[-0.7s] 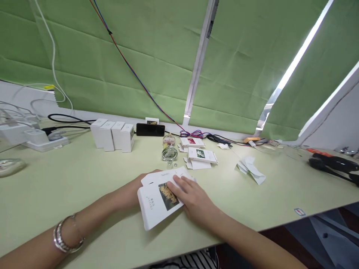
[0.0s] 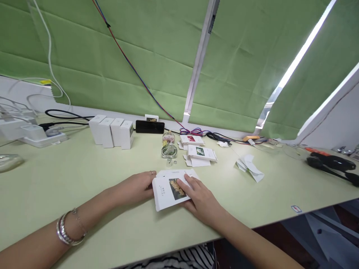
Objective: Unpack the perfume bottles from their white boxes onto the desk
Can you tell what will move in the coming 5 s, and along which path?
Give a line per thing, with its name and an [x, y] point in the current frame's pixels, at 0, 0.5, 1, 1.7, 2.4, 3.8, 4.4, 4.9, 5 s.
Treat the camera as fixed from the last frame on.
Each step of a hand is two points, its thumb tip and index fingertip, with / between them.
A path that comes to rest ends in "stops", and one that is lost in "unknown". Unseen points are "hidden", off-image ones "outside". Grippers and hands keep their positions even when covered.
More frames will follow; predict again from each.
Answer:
white perfume box with yellow flower picture: [174, 189] [180, 191] [197, 189] [197, 189] [206, 186] [191, 187] [218, 187] [217, 174] [219, 172]
glass perfume bottle with yellow flower label: hidden hidden [167, 189] [167, 189] [167, 189] [177, 199] [169, 202] [179, 193] [181, 194]
white cardboard insert: [179, 184] [179, 184] [179, 184] [179, 184] [179, 184] [204, 174] [205, 188] [205, 177] [204, 177]
left hand: [160, 189]/[167, 186] [145, 184]/[143, 187] [158, 175]/[158, 181] [159, 173]/[161, 176] [167, 171]/[168, 168] [179, 208]/[191, 179] [162, 218]/[179, 187] [175, 208]/[186, 178] [176, 208]/[187, 177]
right hand: [183, 201]/[177, 182] [198, 195]/[183, 184] [213, 199]/[199, 183] [212, 199]/[199, 182] [221, 196]/[208, 181] [208, 197]/[196, 180] [229, 198]/[221, 182] [216, 192]/[205, 182] [210, 191]/[201, 179]

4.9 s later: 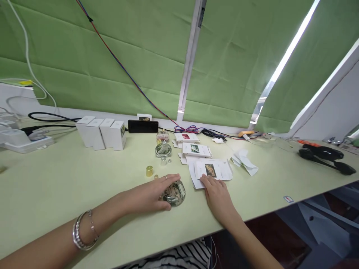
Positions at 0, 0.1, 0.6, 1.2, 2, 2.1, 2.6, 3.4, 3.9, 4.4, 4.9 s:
glass perfume bottle with yellow flower label: [174, 192] [175, 192] [168, 185] [170, 165] [176, 170] [176, 168] stops
yellow perfume cap: [150, 171] [150, 171] [149, 171] [158, 169] stops
white cardboard insert: [199, 174] [198, 174] [215, 178] [215, 178] [215, 178] [215, 178] [215, 178] [200, 178] [206, 179] [211, 179] [211, 179]
white perfume box with white flower picture: [118, 135] [118, 135] [118, 135] [118, 135] [118, 135] [118, 135] [118, 135] [118, 135] [118, 136] [122, 186] [157, 198]
left hand: [169, 207]/[180, 176] [171, 207]/[181, 175] [156, 177]/[157, 162] [163, 172]/[161, 172] [163, 171]/[162, 170] [163, 170]/[162, 171] [165, 173]/[164, 166] [149, 148]/[151, 147] [126, 133]/[122, 127] [124, 177]/[129, 163] [148, 179]/[141, 187]
right hand: [210, 188]/[200, 179] [205, 188]/[196, 176] [167, 193]/[165, 181] [177, 165]/[171, 157] [178, 173]/[174, 152] [179, 173]/[174, 154] [177, 169]/[174, 152] [200, 189]/[196, 173] [192, 183]/[187, 167] [129, 237]/[137, 179] [163, 218]/[151, 187]

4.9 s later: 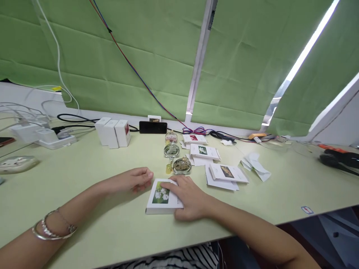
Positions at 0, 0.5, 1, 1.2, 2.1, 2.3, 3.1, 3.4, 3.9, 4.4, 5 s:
white perfume box with white flower picture: [165, 197] [164, 196] [167, 193] [169, 189] [167, 190] [167, 190] [163, 201] [163, 200] [172, 199] [172, 200] [170, 203]
small white cardboard piece: hidden hidden hidden hidden hidden hidden [130, 175] [132, 179] [149, 189] [140, 185] [155, 199]
left hand: [158, 177]/[151, 184] [150, 178]/[149, 182] [153, 192]/[159, 189] [153, 191]/[164, 181] [154, 185]/[151, 192] [150, 186]/[154, 191] [127, 172]/[128, 176] [137, 174]/[134, 182] [145, 178]/[153, 186] [137, 187]/[143, 187] [148, 189]/[155, 197]
right hand: [171, 217]/[160, 185] [167, 217]/[162, 184] [167, 213]/[168, 182] [168, 210]/[171, 178] [172, 208]/[170, 178] [173, 206]/[171, 178] [173, 225]/[167, 192] [171, 222]/[168, 189] [184, 210]/[172, 185] [184, 209]/[171, 187] [183, 214]/[170, 190]

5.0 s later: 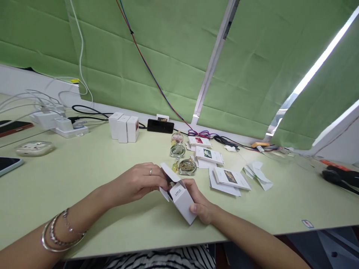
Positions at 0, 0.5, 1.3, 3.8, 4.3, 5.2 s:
white perfume box with white flower picture: [182, 198] [179, 200] [180, 196] [174, 195] [174, 188] [175, 194]
small white cardboard piece: [164, 194] [162, 204] [150, 180] [102, 127] stops
left hand: [161, 183]/[167, 191] [159, 198]/[165, 202] [154, 179]/[153, 185] unknown

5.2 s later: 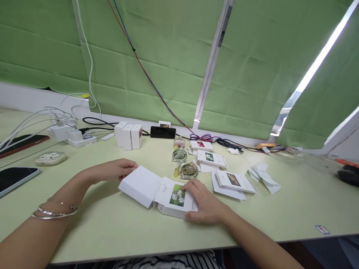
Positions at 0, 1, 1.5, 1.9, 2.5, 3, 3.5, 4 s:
white perfume box with white flower picture: [177, 198] [177, 199] [177, 195] [177, 194] [173, 201] [174, 204] [214, 190] [187, 182]
white cardboard insert: [140, 185] [134, 180] [135, 174] stops
glass perfume bottle with white flower label: hidden hidden hidden hidden hidden [151, 192] [156, 196] [158, 189]
left hand: [140, 172]/[136, 178] [132, 169]/[133, 164] [166, 195]/[172, 198] [163, 198]/[166, 202] unknown
right hand: [187, 218]/[180, 191] [187, 219]/[180, 192] [185, 216]/[180, 187] [185, 215]/[181, 187] [185, 223]/[178, 192] [187, 225]/[178, 196] [222, 200]/[212, 178] [199, 184]/[180, 179]

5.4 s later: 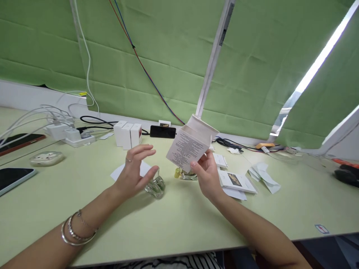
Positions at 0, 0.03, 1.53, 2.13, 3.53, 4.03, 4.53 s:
white perfume box with white flower picture: [190, 146] [189, 147] [194, 122] [175, 123] [129, 156] stops
white cardboard insert: [119, 173] [119, 173] [134, 177] [136, 170] [122, 170] stops
glass perfume bottle with white flower label: [155, 185] [155, 185] [155, 185] [155, 185] [160, 179] [163, 183] [162, 183]
left hand: [154, 164]/[156, 153] [153, 163]/[155, 151] [143, 164]/[144, 153] [147, 162]/[145, 152] [154, 166]/[159, 160] [166, 162]/[169, 158] [158, 171]/[161, 174]
right hand: [192, 161]/[197, 150] [192, 162]/[197, 150] [197, 128]/[202, 121] [178, 132]/[185, 127] [159, 187]/[160, 178] [163, 190]/[165, 183] [163, 191]/[165, 183]

